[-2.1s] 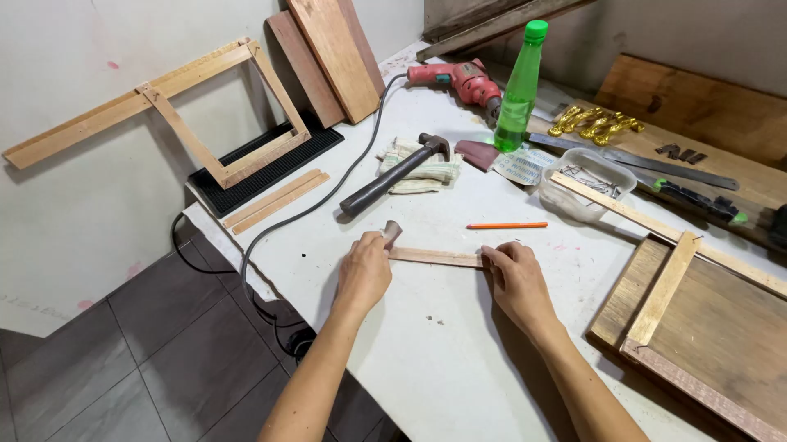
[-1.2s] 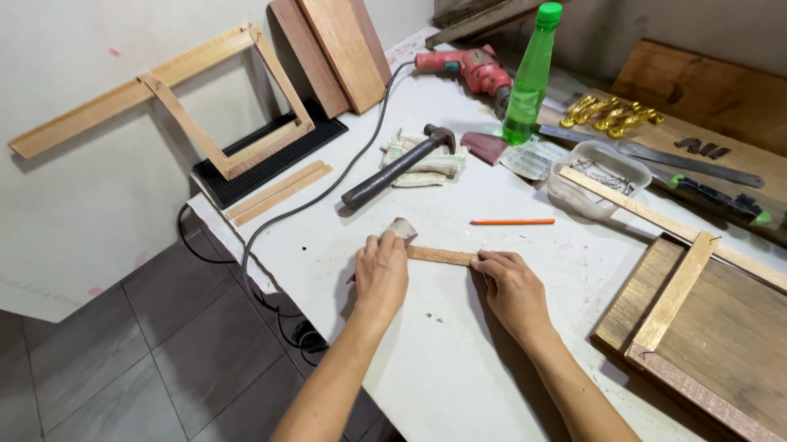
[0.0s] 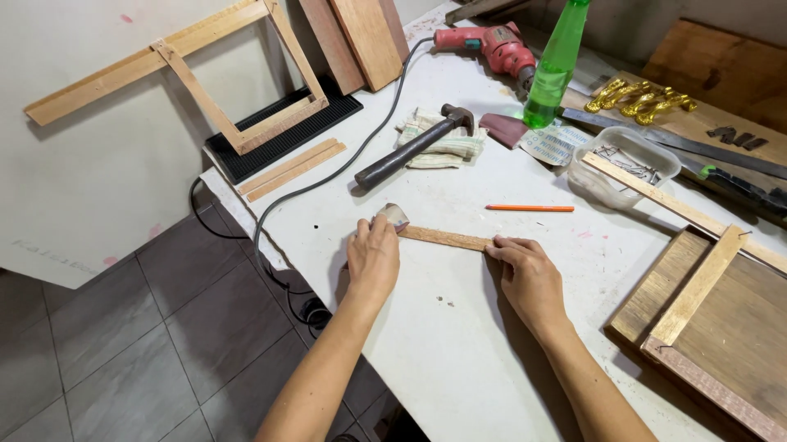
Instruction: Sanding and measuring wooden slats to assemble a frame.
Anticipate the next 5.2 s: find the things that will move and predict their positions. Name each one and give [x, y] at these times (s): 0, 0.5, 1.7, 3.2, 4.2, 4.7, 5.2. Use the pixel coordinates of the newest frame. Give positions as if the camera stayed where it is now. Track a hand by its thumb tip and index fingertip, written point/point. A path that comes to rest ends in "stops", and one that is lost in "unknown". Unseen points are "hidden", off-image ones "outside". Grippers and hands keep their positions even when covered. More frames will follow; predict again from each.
short wooden slat: [440, 238] [445, 238] [419, 245] [494, 238] [441, 243] [457, 231] [443, 239]
folded maroon sandpaper: [391, 219] [407, 221] [482, 230] [464, 237] [500, 227] [435, 234] [413, 238]
left hand: [389, 240]/[389, 237] [405, 241]/[405, 233] [476, 230]/[480, 224] [430, 249]/[434, 246] [400, 254]/[402, 251] [394, 252]/[397, 247] [386, 260]/[392, 253]
right hand: [503, 259]/[490, 248] [501, 258]/[490, 248] [518, 250]/[515, 220] [457, 272]/[450, 238] [491, 258]/[488, 229] [432, 264]/[426, 238] [415, 276]/[400, 241]

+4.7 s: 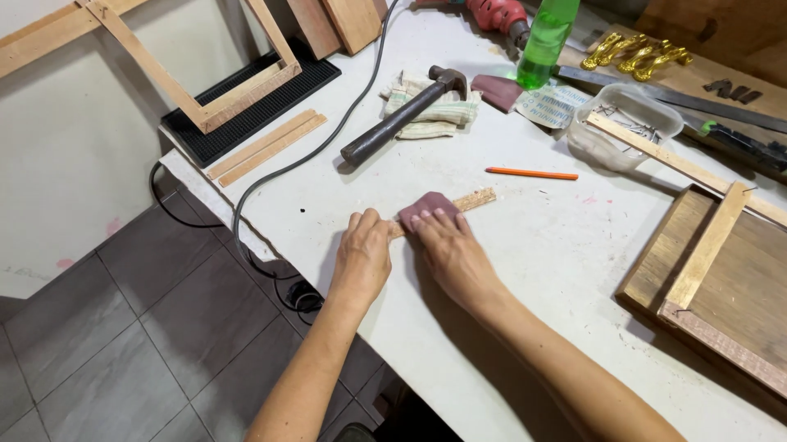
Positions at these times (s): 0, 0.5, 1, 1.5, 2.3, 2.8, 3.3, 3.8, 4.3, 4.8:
short wooden slat: [453, 207] [438, 217] [425, 221] [427, 218] [415, 218] [416, 217] [445, 212] [419, 225] [424, 221] [406, 227]
folded maroon sandpaper: [429, 211] [407, 217] [479, 192] [495, 193] [469, 193] [426, 205] [410, 213] [472, 197] [490, 196] [436, 208]
left hand: [387, 234]/[390, 228] [378, 242]/[384, 235] [375, 244]/[382, 239] [375, 245]/[381, 243] [369, 235]/[376, 232] [369, 238]/[376, 233] [369, 238]/[377, 235] [367, 239]/[375, 238] stops
right hand: [428, 243]/[419, 216] [411, 257]/[393, 222] [487, 216]/[468, 191] [500, 219]/[481, 194] [474, 222]/[454, 193] [429, 241]/[409, 208] [417, 254]/[395, 218] [484, 239]/[463, 192] [492, 223]/[478, 189] [442, 244]/[422, 211]

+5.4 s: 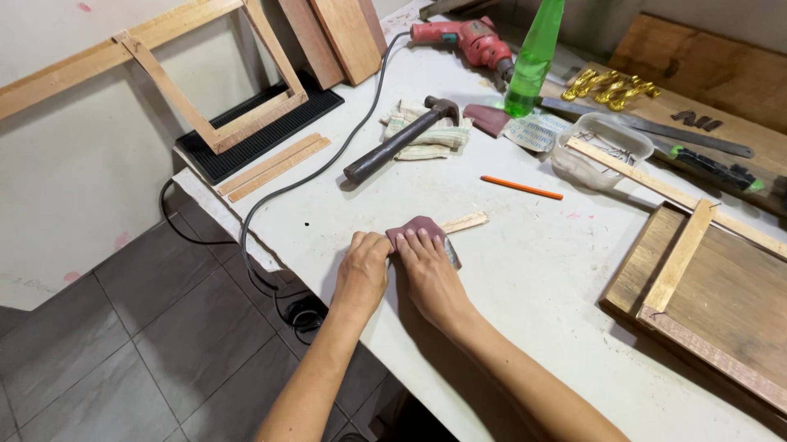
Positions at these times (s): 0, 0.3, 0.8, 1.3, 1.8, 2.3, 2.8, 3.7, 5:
short wooden slat: [445, 228] [424, 234] [422, 233] [454, 226] [429, 239] [432, 233] [420, 235] [422, 234] [457, 225]
folded maroon sandpaper: [417, 233] [480, 215] [466, 213] [424, 231] [470, 212] [485, 210] [451, 218] [456, 216] [426, 227]
right hand: [423, 266]/[404, 232] [483, 240]/[464, 210] [472, 239]/[452, 210] [427, 262]/[408, 230] [474, 256]/[458, 209] [495, 240]/[472, 206] [462, 251]/[437, 217] [463, 247]/[442, 215] [433, 265]/[410, 231]

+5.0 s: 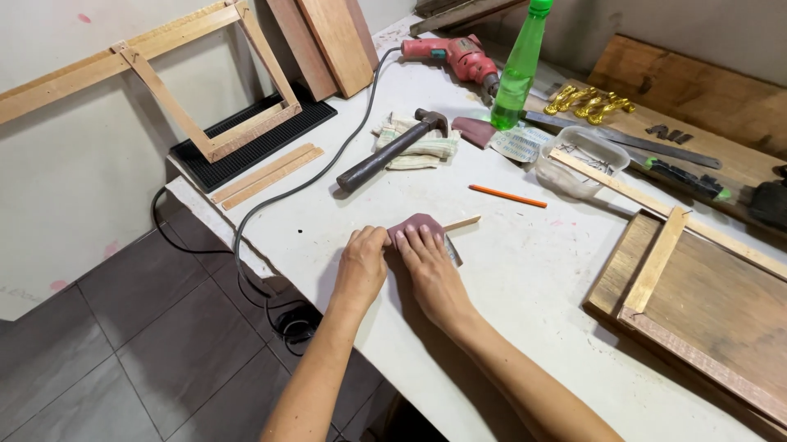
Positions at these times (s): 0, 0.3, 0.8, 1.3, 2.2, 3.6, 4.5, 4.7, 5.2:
short wooden slat: [446, 227] [420, 235] [414, 236] [433, 228] [425, 233] [515, 251] [581, 264] [614, 279] [660, 311]
folded maroon sandpaper: [417, 230] [477, 214] [416, 219] [414, 233] [401, 217] [513, 238] [547, 222] [624, 251] [639, 271]
left hand: [376, 247]/[384, 244] [376, 245]/[383, 244] [376, 235]/[384, 216] [382, 242]/[392, 225] [403, 227]/[398, 224] [504, 257]/[514, 232] [547, 240]/[553, 213] [618, 265]/[620, 231] [637, 285]/[639, 267]
right hand: [423, 266]/[401, 233] [482, 237]/[461, 209] [428, 230]/[428, 219] [447, 250]/[438, 217] [448, 239]/[445, 229] [530, 272]/[539, 252] [613, 301]/[623, 276] [631, 309]/[642, 285] [677, 344]/[688, 318]

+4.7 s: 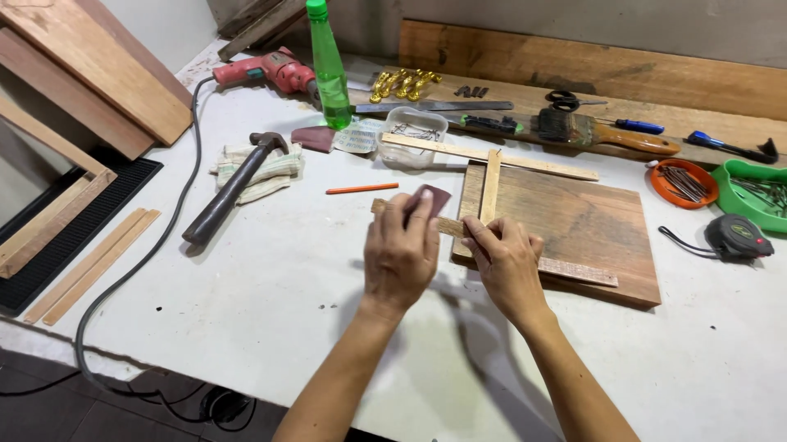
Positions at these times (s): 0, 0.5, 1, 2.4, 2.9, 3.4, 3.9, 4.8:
short wooden slat: [445, 226] [485, 237] [514, 241] [698, 271] [707, 278] outside [782, 294] outside
folded maroon sandpaper: [428, 201] [452, 212] [514, 223] [667, 244] outside [778, 271] outside outside
left hand: [429, 215]/[418, 186] [455, 224]/[451, 209] [514, 232]/[512, 220] [638, 258]/[640, 236] [658, 284]/[665, 273] [714, 288]/[731, 263] [743, 291]/[755, 280] outside
right hand: [465, 244]/[466, 221] [504, 257]/[504, 233] [536, 259]/[536, 235] [636, 287]/[647, 247] [757, 306]/[770, 267] [743, 306]/[757, 268] outside outside

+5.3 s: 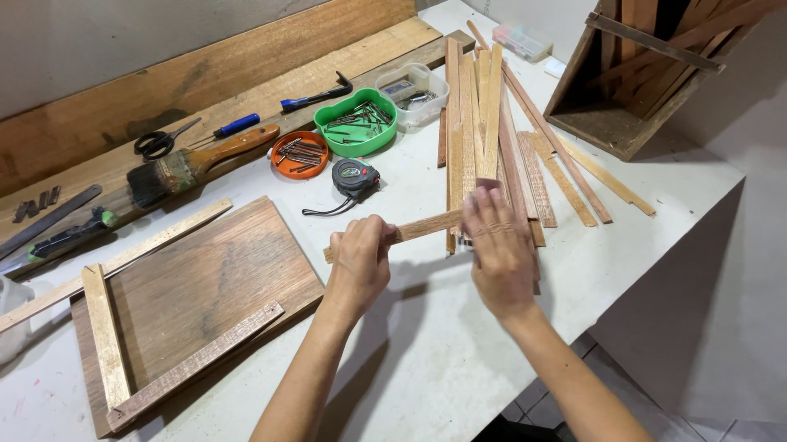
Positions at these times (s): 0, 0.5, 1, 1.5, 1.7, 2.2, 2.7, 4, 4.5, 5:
short wooden slat: [413, 230] [405, 231] [437, 228] [400, 232] [398, 240] [375, 249] [349, 235] [263, 281] [207, 314] [187, 340]
folded maroon sandpaper: [486, 193] [471, 193] [418, 212] [485, 187] [425, 226] [393, 239] [390, 227] [182, 280] [222, 316] [170, 347]
left hand: [379, 241]/[387, 233] [375, 246]/[377, 226] [391, 242]/[391, 231] [362, 245]/[362, 222] [368, 258]/[386, 202] [378, 259]/[384, 236] [380, 253]/[380, 229] [187, 305]/[173, 287] [218, 329]/[210, 329] [178, 356]/[156, 366]
right hand: [484, 225]/[468, 200] [475, 226]/[450, 203] [428, 252]/[404, 221] [486, 227]/[476, 190] [433, 244]/[438, 200] [402, 268]/[404, 217] [403, 243]/[399, 237] [303, 289]/[308, 273] [271, 310]/[277, 305] [236, 325]/[254, 324]

